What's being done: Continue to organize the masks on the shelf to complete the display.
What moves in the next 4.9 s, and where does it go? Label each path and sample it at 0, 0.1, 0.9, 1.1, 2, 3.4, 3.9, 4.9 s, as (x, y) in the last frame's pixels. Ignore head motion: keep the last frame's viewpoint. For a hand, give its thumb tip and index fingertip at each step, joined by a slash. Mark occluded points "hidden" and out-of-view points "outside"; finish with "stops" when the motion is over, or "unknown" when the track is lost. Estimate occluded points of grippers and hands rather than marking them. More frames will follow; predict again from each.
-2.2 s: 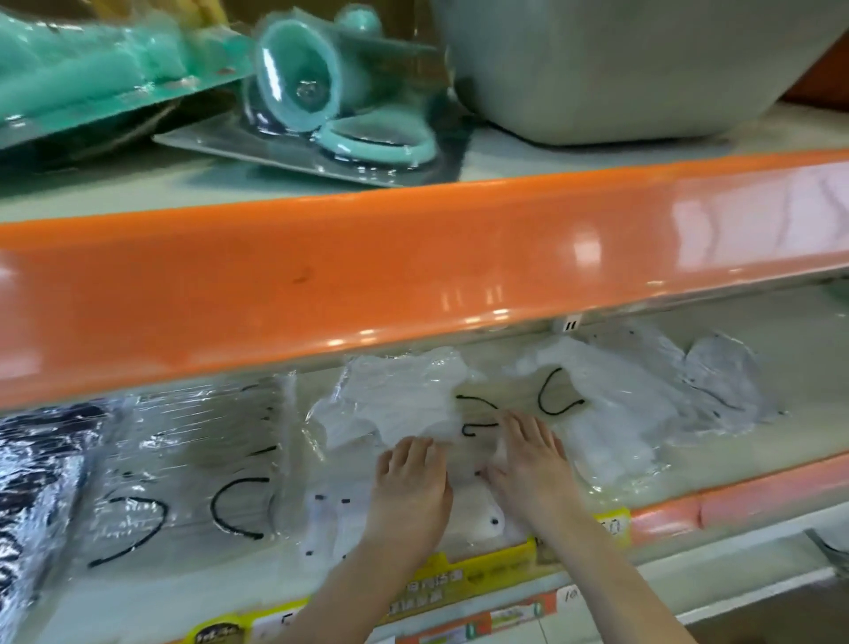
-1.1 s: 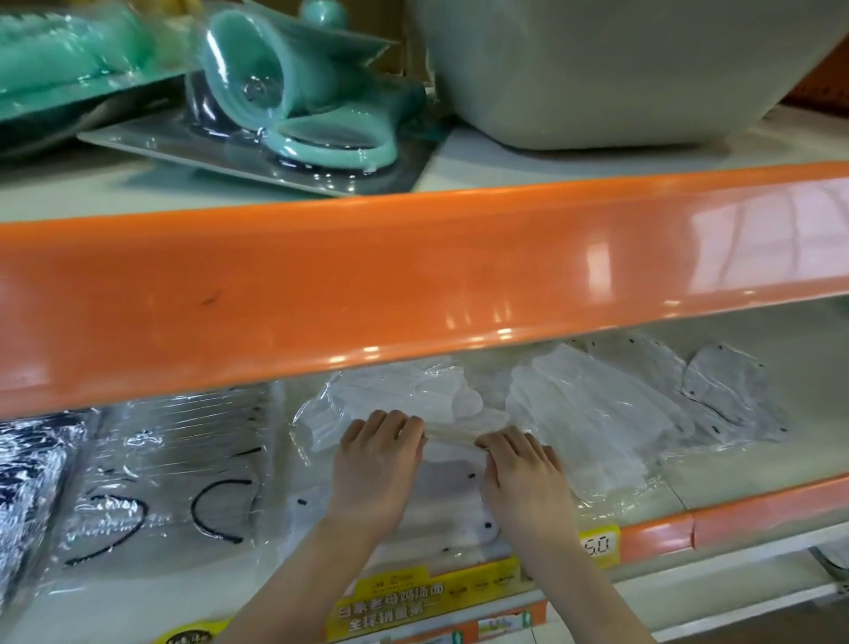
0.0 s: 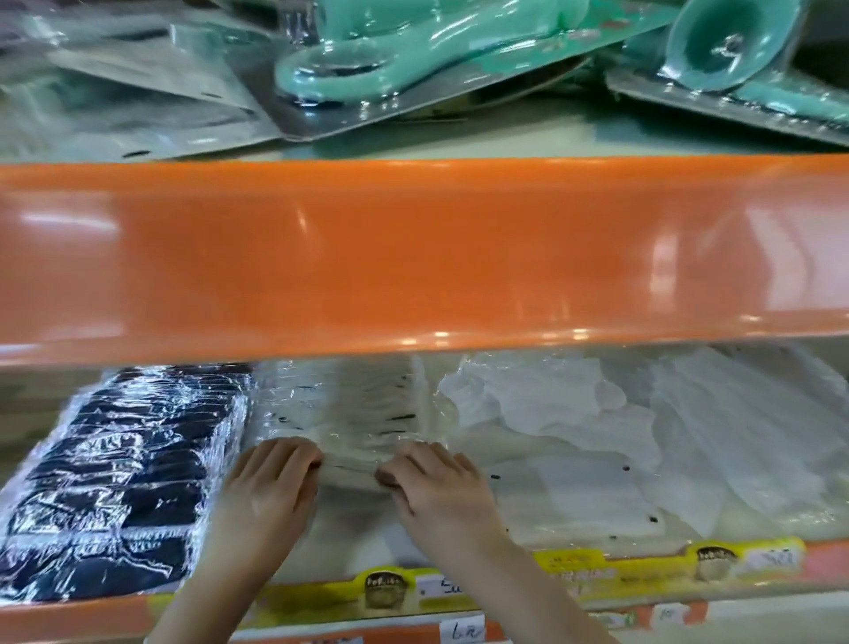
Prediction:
wrapped beige mask with black loops: (349, 471) (336, 481) (332, 486) (338, 488) (329, 485) stops
wrapped black mask: hidden hidden hidden hidden hidden (579, 411) (593, 432) (544, 400)
small bunch of wrapped white masks: (544, 396) (544, 396) (544, 396) (544, 396) (544, 396) (553, 371) (573, 367) (550, 376)
left hand: (307, 467)/(312, 463) (292, 480)/(301, 470) (317, 518)/(304, 494) (334, 519)/(328, 485) (513, 428)/(502, 371) (513, 442)/(540, 424) (550, 410)/(568, 386) (501, 369)/(499, 361)
right hand: (396, 495)/(389, 483) (386, 503)/(387, 489) (353, 512)/(363, 500) (357, 512)/(361, 504) (544, 434)/(561, 374) (616, 381)/(621, 391) (633, 374)/(646, 393) (620, 371)/(605, 353)

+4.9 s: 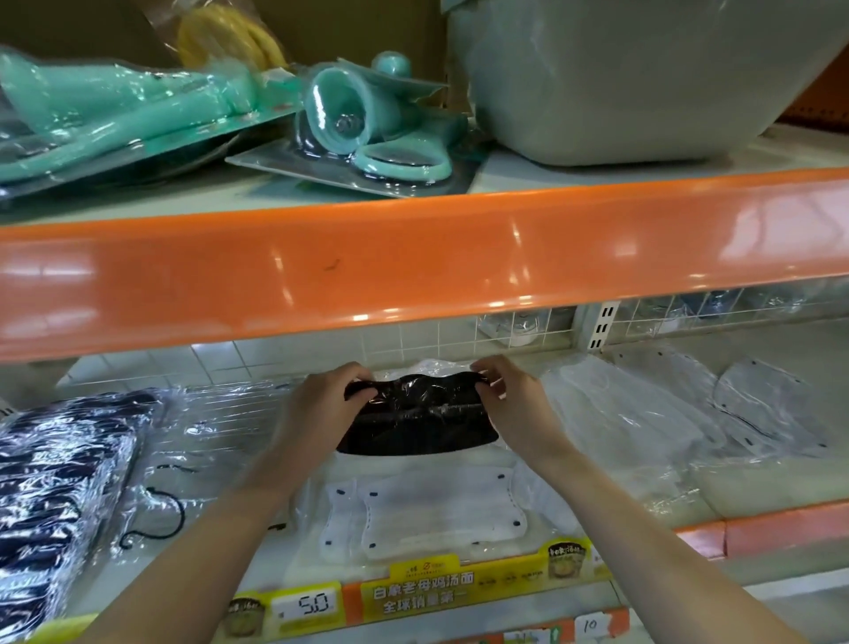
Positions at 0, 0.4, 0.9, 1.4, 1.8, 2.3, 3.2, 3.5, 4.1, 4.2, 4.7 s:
wrapped black mask: (419, 416) (354, 450) (312, 448) (188, 478) (81, 573) (64, 576) outside stops
small bunch of wrapped white masks: (438, 368) (438, 368) (438, 368) (438, 368) (438, 368) (438, 368) (438, 368) (438, 368) (438, 368) (438, 368) (455, 386)
left hand: (372, 389)/(371, 382) (304, 428)/(314, 428) (253, 434)/(259, 418) (57, 511)/(68, 505) outside outside (193, 530)/(194, 526) (306, 491)/(312, 496) (437, 428)/(415, 386) (435, 421)/(410, 379) (404, 413)/(410, 387)
right hand: (483, 383)/(470, 367) (376, 489)/(380, 441) (347, 483)/(315, 458) (160, 514)/(127, 495) (58, 590)/outside (21, 624)/(13, 624) (242, 513)/(245, 502) (353, 483)/(356, 474) (465, 443)/(469, 398) (469, 431)/(480, 390) (491, 411)/(492, 391)

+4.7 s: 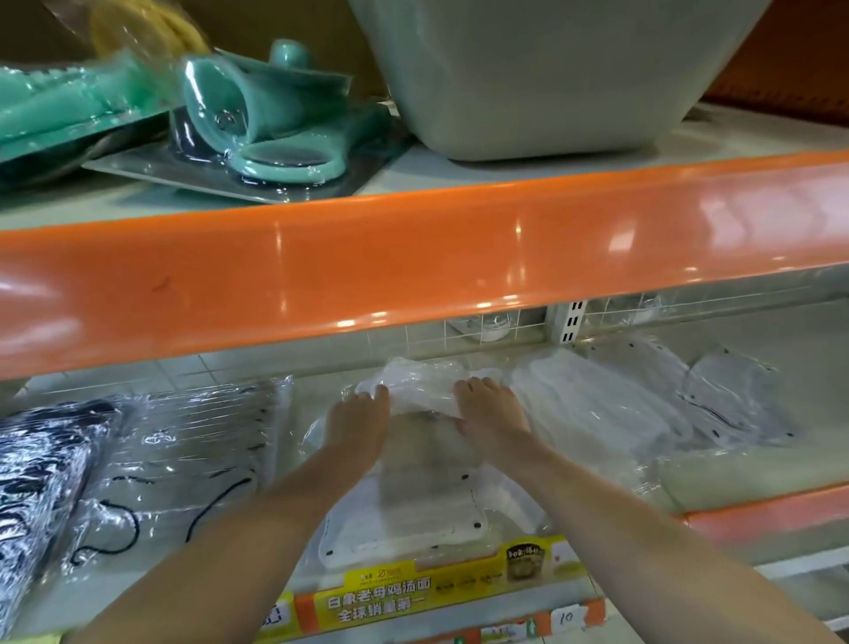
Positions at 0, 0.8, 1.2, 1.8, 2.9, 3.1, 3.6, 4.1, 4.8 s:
wrapped black mask: hidden (462, 393) (429, 456) (429, 456) (447, 400) (425, 386) (349, 427) (297, 457) (38, 514)
small bunch of wrapped white masks: (422, 385) (402, 377) (416, 398) (417, 391) (433, 398) stops
left hand: (369, 414)/(376, 388) (382, 362)/(375, 367) (371, 378)/(341, 386) (397, 414)/(394, 384) (427, 385)/(428, 383) (397, 393)/(384, 361) (302, 447)/(317, 433) (290, 455)/(279, 446) (50, 497)/(69, 491)
right hand: (458, 410)/(460, 388) (456, 375)/(474, 378) (452, 346)/(455, 334) (426, 432)/(428, 398) (493, 396)/(485, 393) (490, 380)/(482, 376) (389, 445)/(393, 406) (371, 451)/(358, 450) (158, 518)/(133, 498)

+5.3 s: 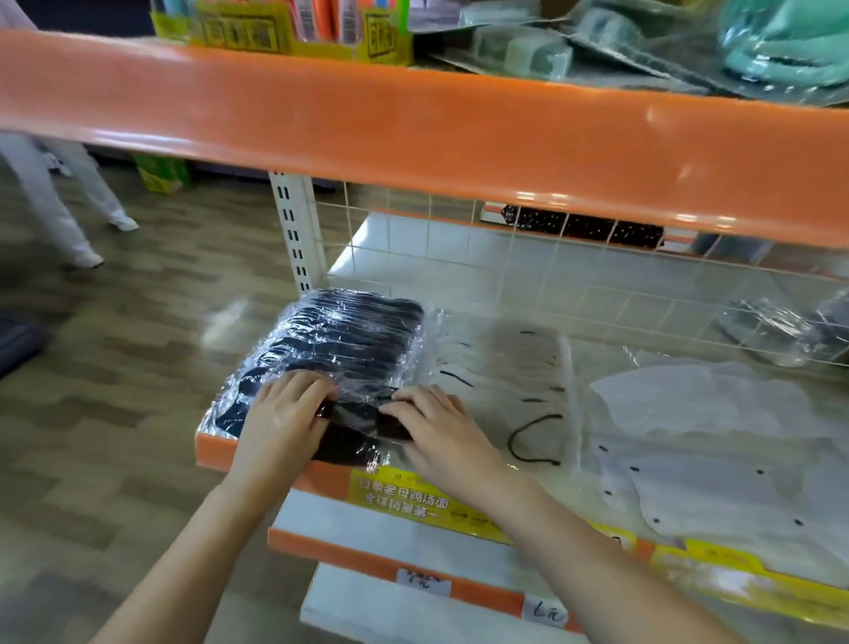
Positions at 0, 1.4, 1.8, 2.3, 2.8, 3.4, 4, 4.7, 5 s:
wrapped black mask: (356, 425) (307, 434) (308, 418) (314, 420) (324, 423) (307, 433) stops
left hand: (314, 415)/(327, 397) (276, 413)/(270, 403) (260, 371)/(245, 364) (265, 359)/(250, 360) (259, 374)/(246, 364) (504, 415)/(506, 417) (633, 479)/(621, 465) (530, 479)/(546, 422) (527, 465)/(521, 433)
right hand: (407, 442)/(386, 407) (346, 463)/(341, 454) (354, 455)/(351, 447) (353, 442)/(351, 426) (351, 469)/(353, 456) (574, 445)/(563, 431) (719, 503)/(695, 481) (594, 441)/(584, 426) (583, 420)/(575, 405)

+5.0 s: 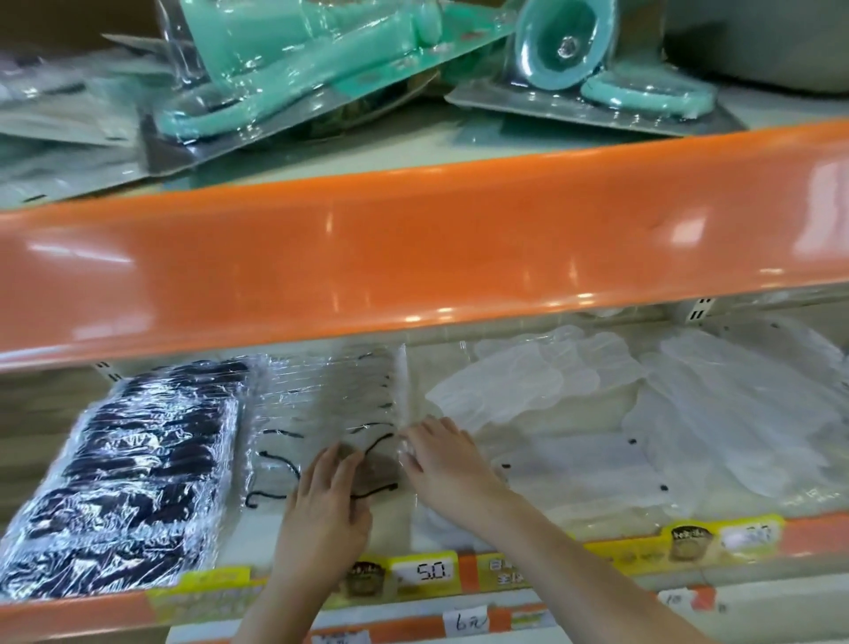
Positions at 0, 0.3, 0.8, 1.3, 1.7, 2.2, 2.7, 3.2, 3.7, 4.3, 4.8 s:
wrapped white mask with black loops: (584, 475) (584, 475) (584, 475) (563, 476) (572, 457) (584, 420) (588, 390) (640, 370) (589, 424) stops
wrapped white mask with black loops: (444, 524) (444, 524) (444, 524) (530, 491) (508, 494) (545, 466) (517, 435) (553, 434) (504, 465) stops
large bunch of wrapped white masks: (743, 405) (743, 405) (743, 405) (743, 405) (743, 405) (743, 405) (743, 405) (743, 405) (743, 405) (743, 405) (751, 384)
left hand: (354, 510)/(358, 472) (365, 491)/(369, 471) (525, 515)/(510, 473) (525, 465)/(525, 440) (515, 496)/(499, 427) (530, 444)/(530, 439) (502, 417)/(505, 416) (562, 453)/(569, 453) (657, 464)/(661, 454) (758, 430)/(750, 407) (764, 427)/(740, 406)
right hand: (400, 444)/(400, 427) (416, 446)/(411, 423) (543, 491)/(530, 436) (571, 487)/(578, 433) (607, 439)/(611, 439) (626, 417)/(613, 406) (604, 464)/(595, 405) (700, 405)/(688, 382) (635, 462)/(596, 446) (783, 425)/(773, 387) (786, 417)/(809, 369)

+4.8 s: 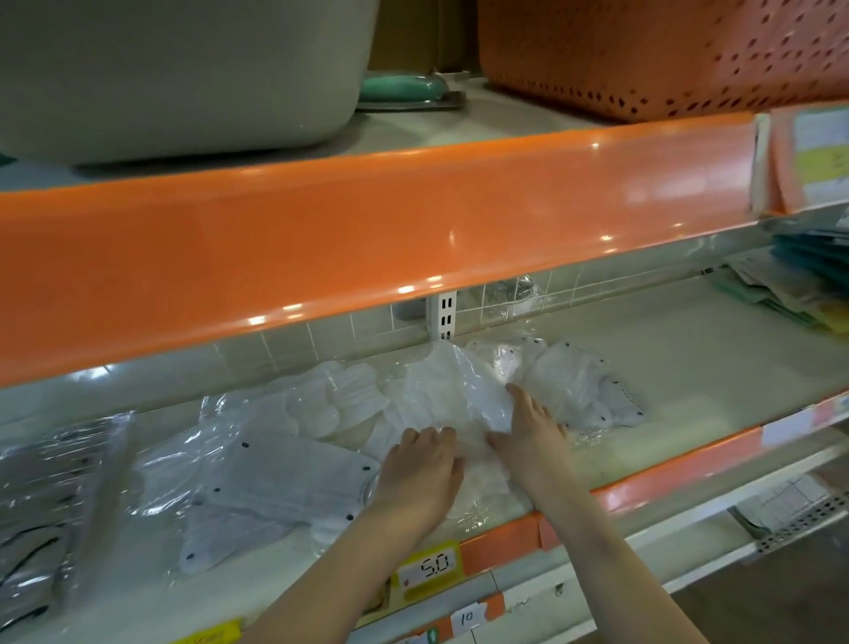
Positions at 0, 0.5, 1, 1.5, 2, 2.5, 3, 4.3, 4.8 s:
wrapped black mask: hidden (506, 432) (506, 432) (484, 419) (489, 425) (474, 389) (299, 427) outside outside
large bunch of wrapped white masks: (451, 405) (417, 444) (396, 484) (472, 486) (472, 486) (472, 486) (472, 486) (472, 486) hidden
left hand: (460, 446)/(452, 426) (432, 396)/(416, 412) (367, 404)/(361, 411) (464, 415)/(473, 396) (474, 428)/(469, 388) (423, 369)/(442, 370) (238, 440)/(251, 435) outside outside
right hand: (492, 429)/(510, 380) (426, 485)/(417, 456) (410, 464)/(411, 431) (485, 422)/(493, 387) (513, 436)/(503, 414) (510, 377)/(507, 367) (370, 434)/(376, 394) outside outside

